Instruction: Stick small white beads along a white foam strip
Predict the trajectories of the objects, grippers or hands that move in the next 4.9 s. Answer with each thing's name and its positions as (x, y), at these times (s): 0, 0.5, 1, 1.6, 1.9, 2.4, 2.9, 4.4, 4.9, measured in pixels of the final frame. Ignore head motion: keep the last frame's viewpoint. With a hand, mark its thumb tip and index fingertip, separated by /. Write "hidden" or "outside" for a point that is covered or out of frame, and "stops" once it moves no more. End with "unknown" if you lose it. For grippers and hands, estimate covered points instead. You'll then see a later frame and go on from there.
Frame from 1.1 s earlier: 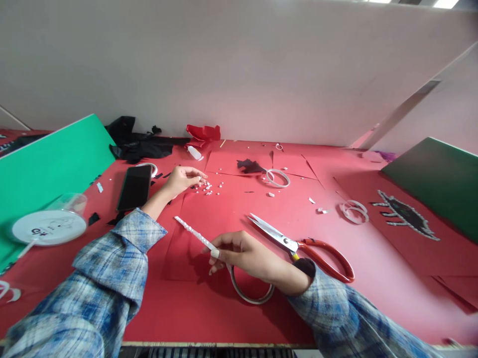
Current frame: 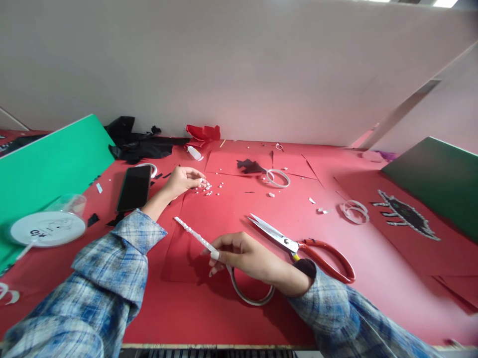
left hand: (205, 182)/(204, 179) (204, 182)/(205, 178) (205, 183)/(205, 178) (204, 181)/(203, 176) (207, 182)/(204, 177) (205, 180)/(203, 182) (201, 193)/(206, 189) (208, 232)/(217, 230) (210, 241)/(217, 237)
right hand: (209, 254)/(203, 259) (210, 255)/(205, 260) (210, 255)/(206, 261) (209, 254)/(203, 260) (209, 255)/(205, 261) (208, 254)/(205, 259) (208, 251)/(205, 253) (215, 241)/(209, 242) (213, 249)/(206, 249)

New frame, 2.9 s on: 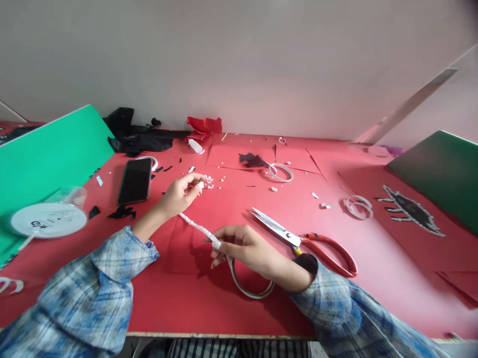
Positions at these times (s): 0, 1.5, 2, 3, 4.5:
left hand: (202, 186)/(207, 183) (210, 226)/(219, 224) (212, 235)/(219, 231) (197, 213)/(211, 205) (207, 199)/(205, 202)
right hand: (209, 244)/(206, 246) (217, 235)/(210, 236) (214, 242)/(208, 242) (220, 233)/(214, 238) (208, 252)/(206, 255)

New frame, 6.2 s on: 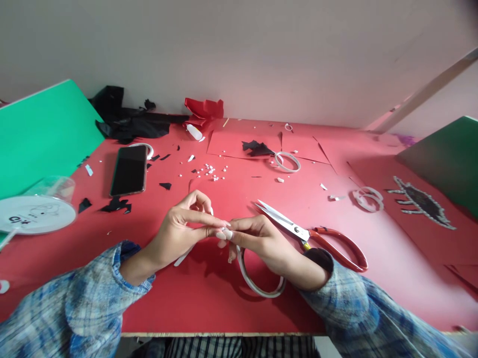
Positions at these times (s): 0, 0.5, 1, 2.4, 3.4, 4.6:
white tape roll with beaded strip: (261, 270) (261, 272) (262, 275) (260, 288) (260, 280) (240, 312)
left hand: (224, 229)/(229, 225) (220, 233)/(229, 226) (221, 227)/(227, 217) (217, 256)/(228, 230) (200, 215)/(185, 225) (227, 191)/(223, 188)
right hand: (221, 233)/(218, 246) (225, 229)/(215, 240) (221, 239)/(216, 248) (216, 255)/(206, 261) (220, 266)/(221, 260) (216, 248)/(210, 259)

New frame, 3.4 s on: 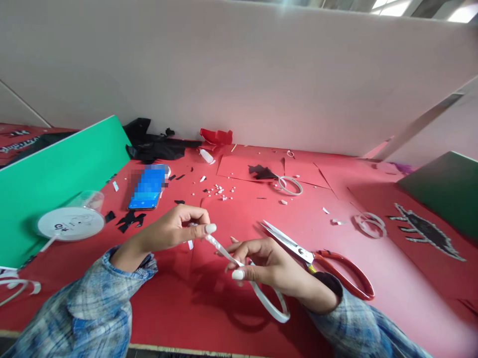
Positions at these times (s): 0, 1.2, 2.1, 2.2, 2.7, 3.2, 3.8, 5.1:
white tape roll with beaded strip: (267, 292) (249, 324) (252, 312) (252, 313) (252, 312) (252, 312) (250, 307) (246, 293)
left hand: (215, 231)/(201, 239) (235, 211)/(232, 208) (221, 198)/(226, 197) (220, 199)/(222, 199) (220, 199)/(219, 204) (218, 193)/(219, 195) (221, 203)/(219, 204) (223, 238)/(228, 236)
right hand: (233, 276)/(232, 272) (228, 261)/(221, 273) (235, 253)/(228, 265) (235, 254)/(228, 267) (236, 253)/(226, 266) (235, 255)/(227, 268) (235, 251)/(224, 259) (238, 242)/(229, 252)

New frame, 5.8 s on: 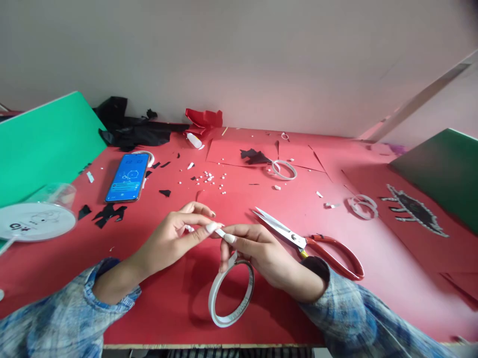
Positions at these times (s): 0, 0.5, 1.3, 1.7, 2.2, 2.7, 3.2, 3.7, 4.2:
white tape roll with beaded strip: (232, 291) (233, 295) (243, 316) (242, 312) (240, 310) (242, 308) (237, 287) (236, 282) (237, 281)
left hand: (212, 224)/(220, 232) (213, 228)/(218, 219) (223, 187)/(223, 190) (223, 186)/(220, 183) (219, 181)/(219, 184) (213, 170)/(212, 177) (211, 211)/(214, 208) (220, 228)/(226, 225) (224, 227)/(226, 230)
right hand: (226, 236)/(220, 247) (220, 242)/(212, 256) (220, 254)/(207, 267) (221, 253)/(212, 266) (220, 252)/(209, 264) (222, 248)/(209, 256) (226, 234)/(220, 236) (226, 231)/(219, 237) (228, 226)/(228, 241)

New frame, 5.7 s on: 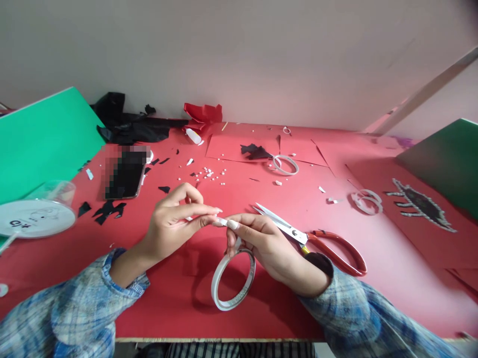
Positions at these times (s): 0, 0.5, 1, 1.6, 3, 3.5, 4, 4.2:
white tape roll with beaded strip: (233, 278) (233, 279) (240, 277) (235, 310) (195, 325) stops
left hand: (215, 215)/(223, 211) (210, 216)/(209, 214) (211, 206)/(206, 211) (193, 193)/(193, 195) (191, 217)/(189, 235) (219, 211)/(212, 233) (215, 210)/(212, 226) (216, 213)/(210, 232)
right hand: (229, 222)/(227, 237) (229, 222)/(227, 236) (220, 232)/(223, 227) (193, 274)/(184, 280) (201, 228)/(194, 203) (212, 227)/(206, 204) (209, 232)/(224, 224) (208, 231)/(226, 228)

